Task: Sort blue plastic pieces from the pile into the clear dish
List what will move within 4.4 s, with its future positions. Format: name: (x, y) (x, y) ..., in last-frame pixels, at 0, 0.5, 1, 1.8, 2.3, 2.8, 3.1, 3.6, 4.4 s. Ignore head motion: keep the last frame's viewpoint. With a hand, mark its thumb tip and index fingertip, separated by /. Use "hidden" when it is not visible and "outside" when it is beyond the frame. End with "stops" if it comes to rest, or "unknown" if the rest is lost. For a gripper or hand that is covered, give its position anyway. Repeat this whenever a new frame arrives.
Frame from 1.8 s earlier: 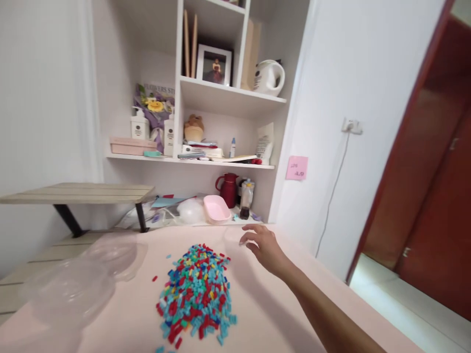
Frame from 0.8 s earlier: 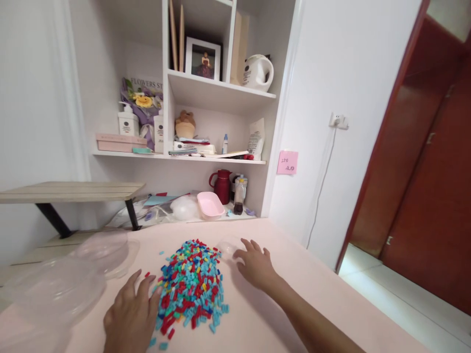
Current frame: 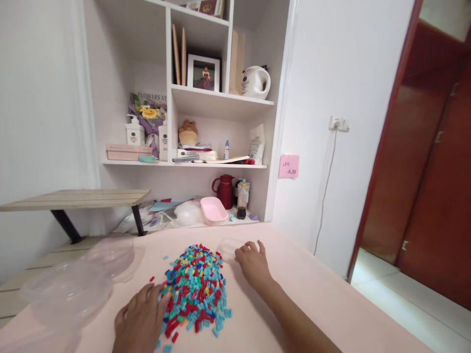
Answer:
left hand: (161, 299)/(163, 289) (162, 293)/(166, 286) (169, 288)/(172, 289) (164, 284)/(168, 283) (159, 277)/(165, 287) stops
right hand: (239, 257)/(236, 260) (243, 249)/(238, 241) (233, 285)/(228, 281) (227, 273)/(221, 271) (235, 286)/(228, 289) (229, 301)/(226, 295) (235, 267)/(231, 268) (240, 250)/(236, 243) (248, 250)/(244, 251)

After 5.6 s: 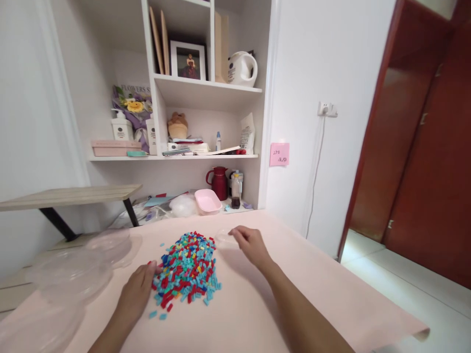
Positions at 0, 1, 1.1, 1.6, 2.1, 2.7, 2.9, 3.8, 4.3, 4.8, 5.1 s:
light blue plastic piece: hidden hidden hidden (215, 264) (233, 230) hidden hidden hidden hidden hidden hidden
light blue plastic piece: hidden hidden hidden hidden hidden hidden (217, 275) (229, 234) (239, 228) (230, 232) hidden
right hand: (236, 231)/(229, 234) (224, 273)/(219, 270) (221, 272)/(217, 269) (220, 273)/(216, 270) (235, 233)/(233, 231) (223, 279)/(223, 279) (224, 281)/(219, 274) (231, 236)/(227, 237) (240, 228)/(238, 228) (232, 233)/(229, 237) (218, 275)/(218, 287)

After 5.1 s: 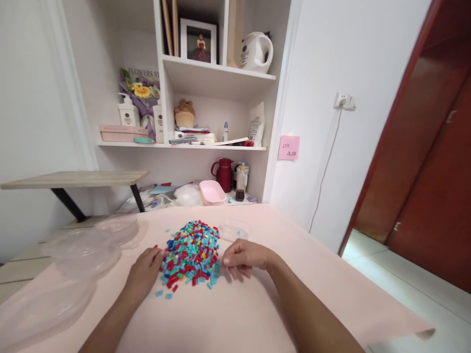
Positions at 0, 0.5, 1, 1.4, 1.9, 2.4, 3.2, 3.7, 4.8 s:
left hand: (163, 250)/(166, 255) (167, 251)/(162, 265) (155, 242)/(157, 254) (178, 267)/(176, 280) (200, 317)/(207, 302) stops
right hand: (224, 261)/(223, 272) (218, 261)/(211, 258) (229, 265)/(227, 261) (226, 259)/(227, 261) (225, 259)/(225, 256) (231, 270)/(226, 268) (229, 274)/(225, 275) (224, 280)/(220, 277) (248, 241)/(244, 228)

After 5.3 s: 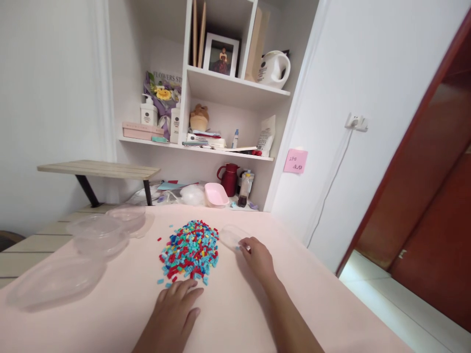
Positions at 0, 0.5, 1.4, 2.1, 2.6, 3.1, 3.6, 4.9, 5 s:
light blue plastic piece: hidden hidden hidden hidden (209, 283) (213, 275) (242, 239) hidden hidden
right hand: (244, 248)/(239, 247) (249, 255)/(238, 246) (217, 284)/(205, 277) (218, 285)/(207, 281) (217, 286)/(208, 284) (218, 282)/(216, 281) (244, 242)/(244, 244) (213, 293)/(205, 288) (213, 291)/(207, 290)

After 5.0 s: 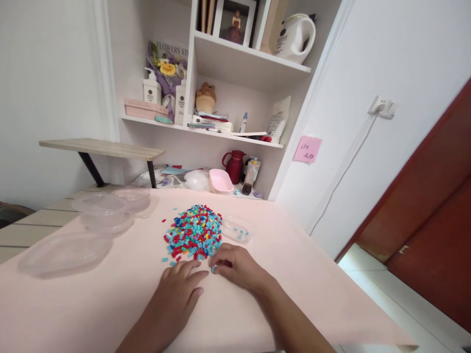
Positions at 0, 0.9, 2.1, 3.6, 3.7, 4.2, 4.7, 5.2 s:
light blue plastic piece: hidden hidden hidden hidden hidden (217, 258) (219, 254) (254, 221)
right hand: (216, 271)/(210, 269) (217, 273)/(208, 266) (231, 247)/(223, 243) (225, 256)/(212, 255) (226, 258)/(213, 255) (224, 262)/(213, 257) (226, 256)/(218, 253) (255, 222)/(255, 218)

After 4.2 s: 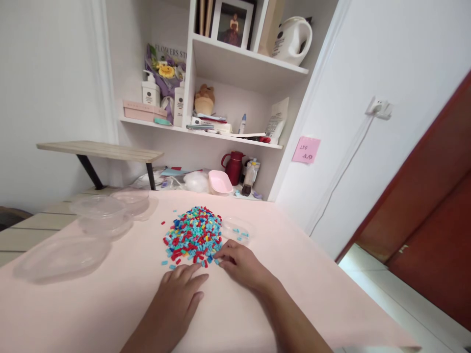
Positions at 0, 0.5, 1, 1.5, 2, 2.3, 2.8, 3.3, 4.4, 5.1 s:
light blue plastic piece: (217, 261) (219, 256) (254, 223) hidden hidden hidden hidden hidden hidden hidden
right hand: (224, 264)/(213, 259) (226, 259)/(219, 256) (256, 224)/(255, 220) (229, 252)/(221, 250) (224, 262)/(213, 258) (225, 262)/(213, 253) (225, 262)/(213, 254) (225, 261)/(216, 261) (231, 252)/(221, 246) (230, 255)/(219, 248)

